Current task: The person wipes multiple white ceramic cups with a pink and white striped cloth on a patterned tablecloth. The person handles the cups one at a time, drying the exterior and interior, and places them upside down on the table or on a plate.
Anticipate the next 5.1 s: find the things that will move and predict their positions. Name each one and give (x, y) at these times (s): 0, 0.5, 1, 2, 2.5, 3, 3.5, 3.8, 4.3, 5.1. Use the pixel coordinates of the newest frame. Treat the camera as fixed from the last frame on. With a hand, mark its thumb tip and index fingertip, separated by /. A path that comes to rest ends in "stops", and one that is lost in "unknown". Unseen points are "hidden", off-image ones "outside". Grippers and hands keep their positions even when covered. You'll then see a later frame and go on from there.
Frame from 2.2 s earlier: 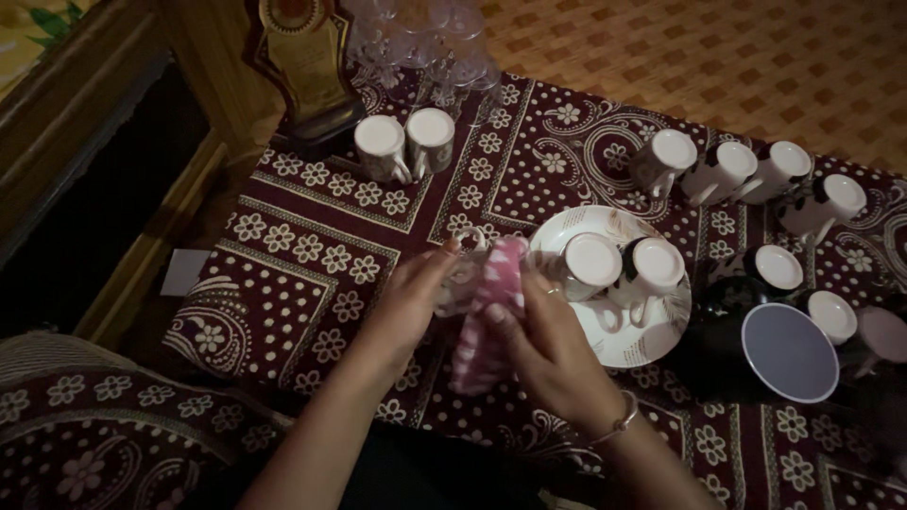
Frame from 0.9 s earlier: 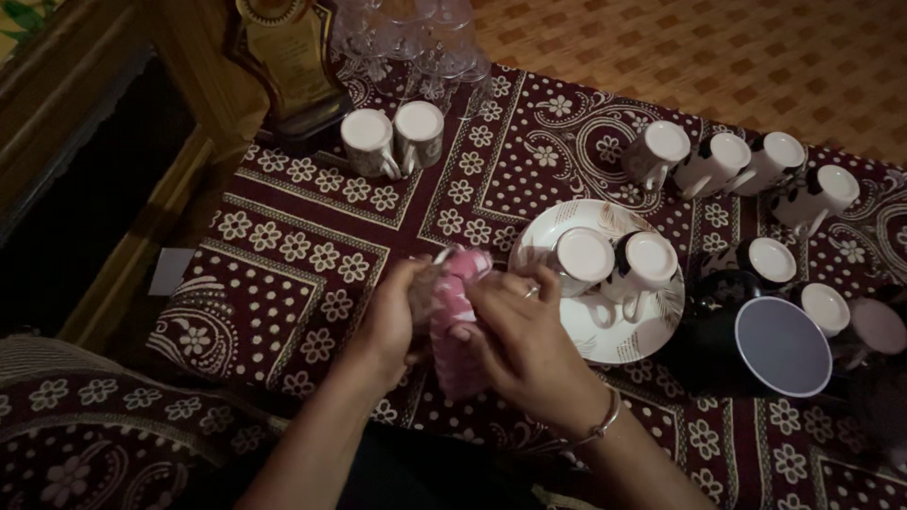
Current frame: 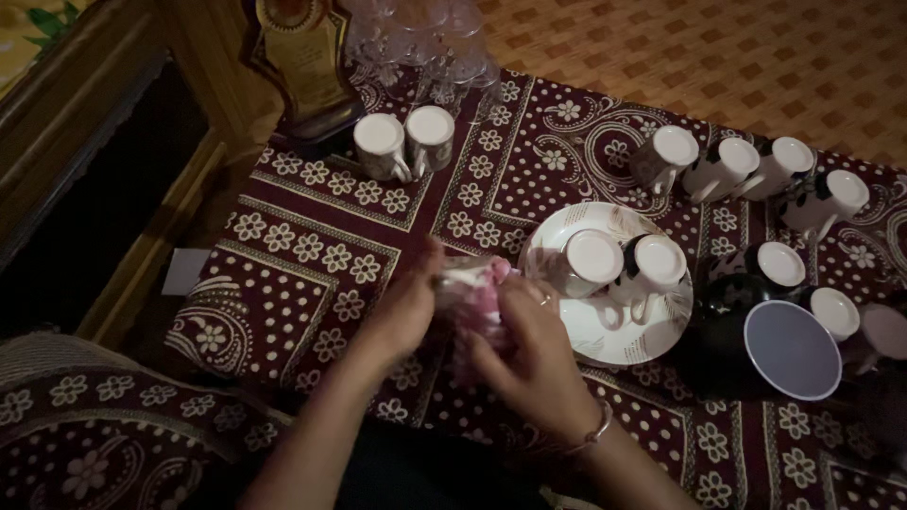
grey floral ceramic cup: (459, 289) (464, 277) (464, 269) (464, 257) (460, 277) (424, 287) (437, 303) (435, 306) (452, 302) (462, 288)
pink and white striped cloth: (482, 312) (486, 303) (487, 295) (465, 323) (504, 333) (470, 258) (479, 272) (475, 286) (482, 307) (493, 315)
left hand: (433, 239)/(482, 281) (444, 258)/(474, 243) (417, 234)/(468, 258) (463, 284)/(467, 255) (469, 308)/(459, 250) (402, 247)/(459, 261) (409, 257)/(486, 289) (408, 265)/(474, 311) (436, 272)/(483, 296) (481, 285)/(455, 271)
right hand: (474, 343)/(477, 302) (471, 354)/(475, 310) (452, 348)/(476, 295) (461, 354)/(486, 253) (507, 328)/(497, 275) (468, 338)/(461, 273) (488, 350)/(477, 291) (486, 353)/(470, 301) (495, 353)/(471, 326) (487, 340)/(474, 303)

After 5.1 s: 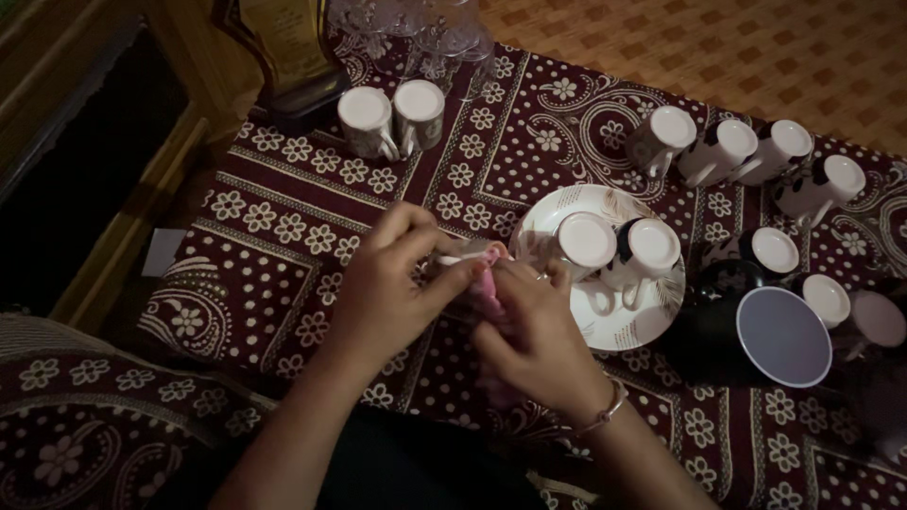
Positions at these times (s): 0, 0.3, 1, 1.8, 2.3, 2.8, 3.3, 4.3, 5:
grey floral ceramic cup: (458, 272) (463, 270) (471, 266) (480, 260) (514, 284) (514, 260) (455, 269) (458, 276) (466, 275)
pink and white striped cloth: (489, 300) (488, 294) (476, 241) (519, 248) (549, 292) (531, 315) (545, 247) (465, 332) (489, 302)
left hand: (477, 269)/(451, 255) (477, 266)/(453, 283) (445, 252)/(466, 247) (457, 242)/(476, 256) (471, 265)/(485, 284) (491, 287)/(478, 262) (416, 224)/(433, 238) (455, 241)/(457, 265) (442, 225)/(457, 237)
right hand: (483, 325)/(470, 287) (497, 309)/(476, 291) (463, 315)/(476, 250) (512, 281)/(532, 207) (563, 221)/(483, 267) (545, 246)/(498, 262) (557, 255)/(560, 242) (467, 312)/(468, 303) (480, 335)/(471, 295)

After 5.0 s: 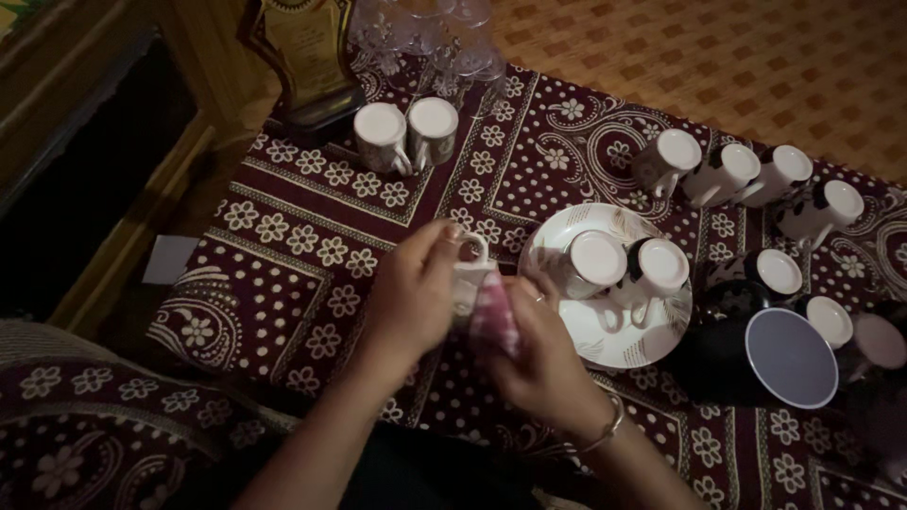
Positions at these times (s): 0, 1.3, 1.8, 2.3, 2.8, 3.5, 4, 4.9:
grey floral ceramic cup: (469, 288) (489, 269) (482, 258) (465, 234) hidden hidden (484, 295) (494, 299)
pink and white striped cloth: (493, 315) (521, 322) (512, 330) (520, 297) (493, 242) (495, 262) (505, 292) (496, 289)
left hand: (447, 238)/(460, 250) (489, 312)/(474, 220) (459, 294)/(451, 223) (434, 265)/(450, 267) (473, 289)/(479, 276) (469, 290)/(467, 286) (459, 281)/(457, 284) (474, 326)/(478, 329)
right hand: (483, 348)/(475, 308) (518, 328)/(502, 291) (529, 317)/(494, 291) (537, 306)/(535, 289) (494, 302)/(482, 235) (478, 318)/(492, 252) (477, 340)/(492, 255) (468, 321)/(485, 267)

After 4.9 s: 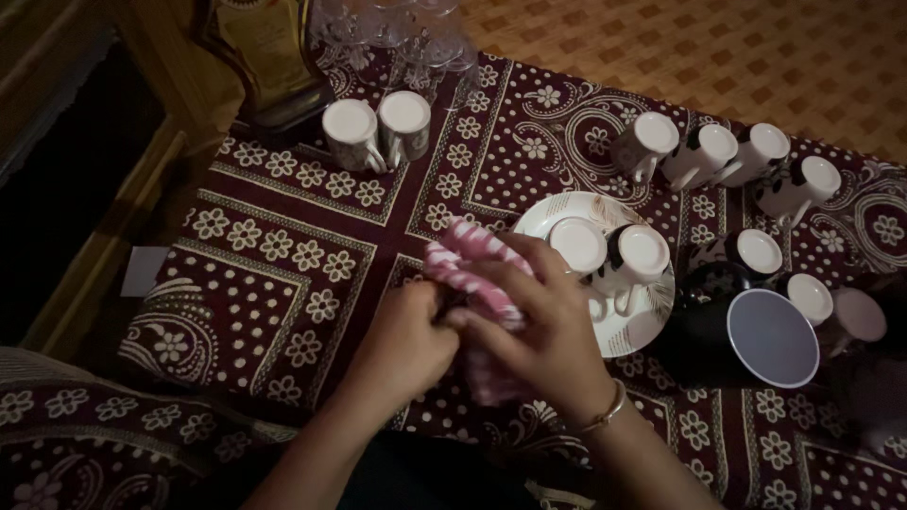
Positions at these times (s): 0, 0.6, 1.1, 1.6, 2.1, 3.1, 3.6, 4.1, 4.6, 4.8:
grey floral ceramic cup: (477, 296) (484, 299) (471, 287) (418, 221) (413, 208) (402, 180) (415, 197) (411, 197) (406, 198) (392, 195)
pink and white striped cloth: (478, 286) (520, 298) (497, 289) (447, 223) (384, 196) (425, 173) (438, 204) (353, 166) (442, 219) (422, 218)
left hand: (458, 324)/(463, 327) (459, 283)/(473, 307) (442, 280)/(436, 301) (393, 232)/(390, 196) (408, 239)/(412, 238) (377, 194)/(392, 172) (379, 205)/(396, 180) (357, 212)/(364, 195) (367, 209)/(370, 193) (348, 217)/(347, 192)
right hand: (451, 320)/(466, 265) (523, 248)/(499, 253) (496, 269)/(489, 251) (464, 178)/(452, 174) (394, 209)/(389, 188) (439, 143)/(413, 140) (443, 146)/(399, 150) (350, 200)/(358, 149) (441, 150)/(397, 165) (425, 142)/(374, 163)

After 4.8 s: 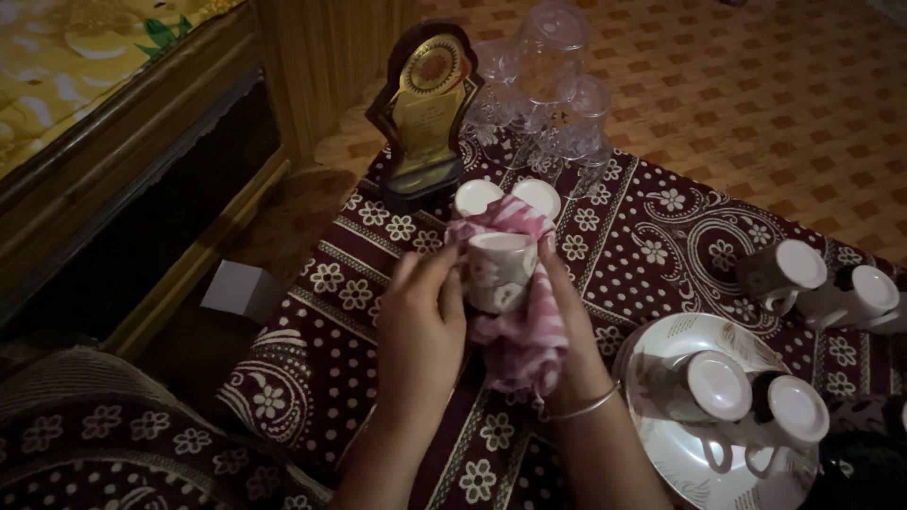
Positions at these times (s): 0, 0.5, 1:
grey floral ceramic cup: (499, 272) (477, 269) (475, 289)
pink and white striped cloth: (527, 302) (516, 287) (491, 277)
left hand: (450, 286)/(450, 260) (437, 256)/(436, 268) (472, 285)/(465, 284)
right hand: (546, 228)/(486, 238) (551, 243)/(527, 239) (508, 257)/(491, 246)

